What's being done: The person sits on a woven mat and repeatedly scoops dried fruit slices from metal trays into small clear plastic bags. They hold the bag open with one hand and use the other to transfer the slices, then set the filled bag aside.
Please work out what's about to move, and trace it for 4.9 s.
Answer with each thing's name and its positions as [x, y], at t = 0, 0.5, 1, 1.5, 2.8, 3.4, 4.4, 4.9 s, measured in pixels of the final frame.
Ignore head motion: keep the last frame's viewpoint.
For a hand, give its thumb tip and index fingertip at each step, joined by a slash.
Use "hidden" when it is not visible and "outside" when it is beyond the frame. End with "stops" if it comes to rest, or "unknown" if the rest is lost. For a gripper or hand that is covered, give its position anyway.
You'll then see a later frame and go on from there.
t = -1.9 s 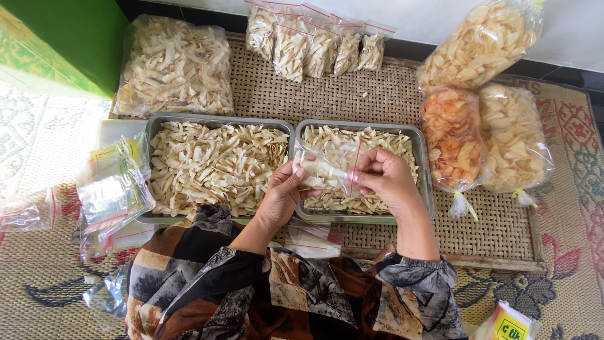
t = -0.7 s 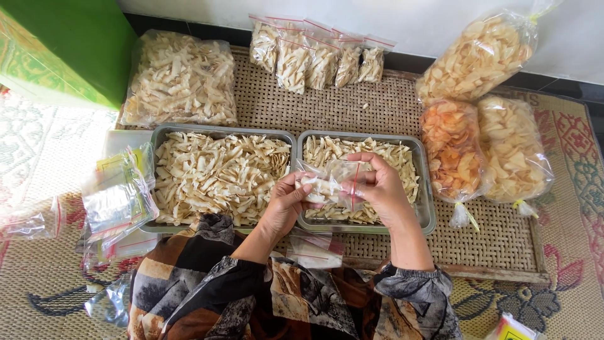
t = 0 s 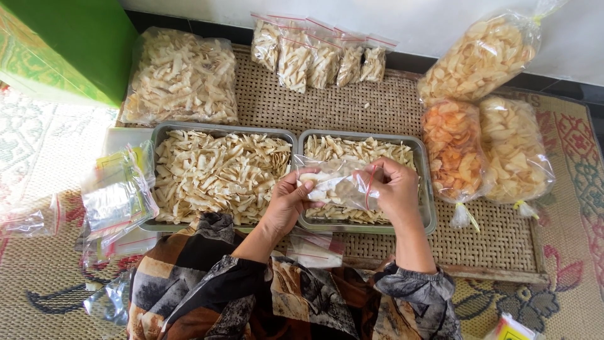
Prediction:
small clear zip bag with red seal: [335, 183] [315, 161] [314, 162] [316, 164] [322, 175] [322, 173] [333, 189] [334, 189]
pale dried slice: hidden hidden [382, 185] [399, 175] [338, 180] [324, 172] hidden hidden
left hand: [313, 181]/[317, 172] [283, 168]/[287, 161] [284, 170]/[288, 160] [287, 172]/[291, 162] [299, 176]/[303, 164] [300, 178]/[304, 162] [315, 190]/[322, 181] [307, 183]/[313, 180]
right hand: [353, 175]/[361, 176] [331, 218]/[338, 185] [373, 189]/[372, 182] [408, 178]/[401, 168] [352, 186]/[346, 174] [350, 181]/[349, 169] [342, 180]/[365, 160] [351, 177]/[354, 156]

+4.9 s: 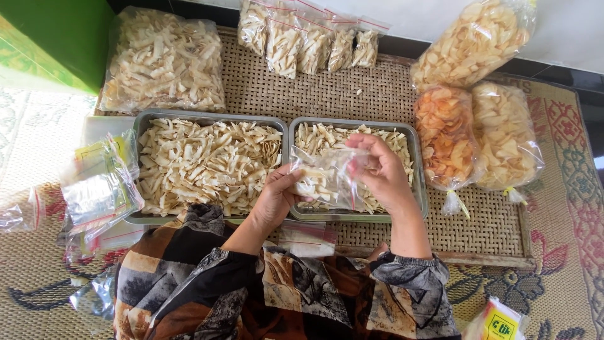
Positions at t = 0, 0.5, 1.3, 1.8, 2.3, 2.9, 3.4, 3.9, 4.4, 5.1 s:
small clear zip bag with red seal: [329, 178] [323, 173] [311, 160] [313, 160] [312, 160] [314, 163] [311, 160] [313, 160] [315, 159] [317, 165]
pale dried slice: hidden hidden [361, 181] [388, 171] [391, 163] hidden hidden hidden hidden hidden
pale dried slice: hidden hidden hidden hidden hidden [360, 175] [373, 151] [350, 154] [340, 153] [315, 161]
left hand: [302, 172]/[308, 169] [298, 169]/[301, 166] [285, 165]/[288, 159] [284, 165]/[287, 159] [285, 165]/[288, 158] [286, 162]/[290, 154] [285, 161]/[289, 152] [290, 161]/[293, 154] [291, 162]/[293, 150] [293, 164]/[299, 154]
right hand: [347, 165]/[350, 143] [355, 160]/[361, 149] [370, 190]/[372, 175] [389, 172]/[390, 157] [389, 161]/[389, 155] [359, 183]/[357, 177] [385, 153]/[383, 149] [361, 158]/[361, 154] [355, 157]/[355, 151] [342, 160]/[340, 158]

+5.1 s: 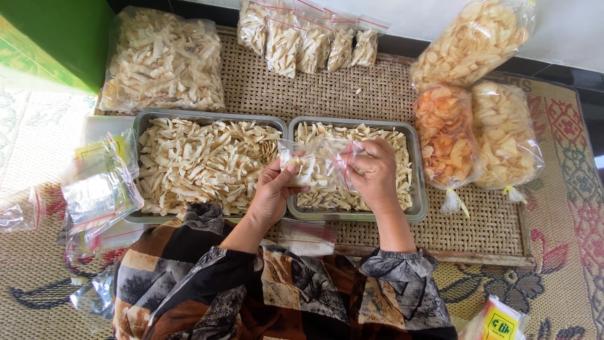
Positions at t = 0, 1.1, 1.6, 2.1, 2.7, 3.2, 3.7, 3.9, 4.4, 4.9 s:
small clear zip bag with red seal: [318, 164] [311, 153] [310, 154] [311, 155] [312, 156] [312, 156] [314, 157] [318, 160] [316, 161] [317, 168]
pale dried slice: hidden hidden [371, 168] [384, 166] [380, 152] [355, 151] [354, 155] [341, 159] [329, 158] [326, 163]
left hand: [294, 164]/[300, 153] [281, 158]/[286, 157] [282, 159]/[285, 157] [283, 159]/[286, 157] [283, 161]/[287, 159] [286, 158]/[288, 157] [289, 158]/[291, 156] [294, 161]/[296, 156] [300, 168]/[299, 159] [307, 174]/[306, 158]
right hand: [342, 160]/[341, 158] [348, 194]/[365, 164] [368, 177]/[374, 167] [384, 168]/[381, 151] [383, 148]/[387, 138] [367, 149]/[369, 143] [368, 156]/[373, 147] [357, 158]/[361, 151] [349, 164]/[358, 158] [342, 169]/[351, 162]

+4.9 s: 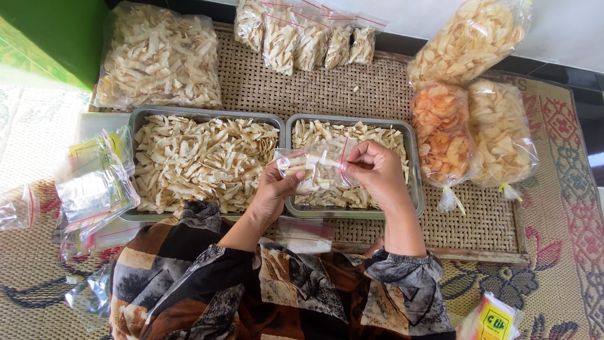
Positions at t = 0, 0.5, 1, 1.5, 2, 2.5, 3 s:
small clear zip bag with red seal: [315, 166] [319, 176] [319, 177] [311, 160] [308, 154] [308, 156] [311, 159]
pale dried slice: hidden hidden hidden hidden [351, 178] [364, 155] [356, 153]
left hand: [305, 172]/[304, 156] [314, 182]/[314, 166] [309, 174]/[316, 168] [292, 160]/[296, 155] [285, 158]/[287, 153] [285, 158]/[286, 154] [292, 162]/[294, 158]
right hand: [340, 167]/[349, 160] [337, 169]/[351, 136] [330, 174]/[335, 154] [352, 163]/[359, 155] [353, 187]/[355, 177] [372, 159]/[374, 155] [365, 152]/[367, 150]

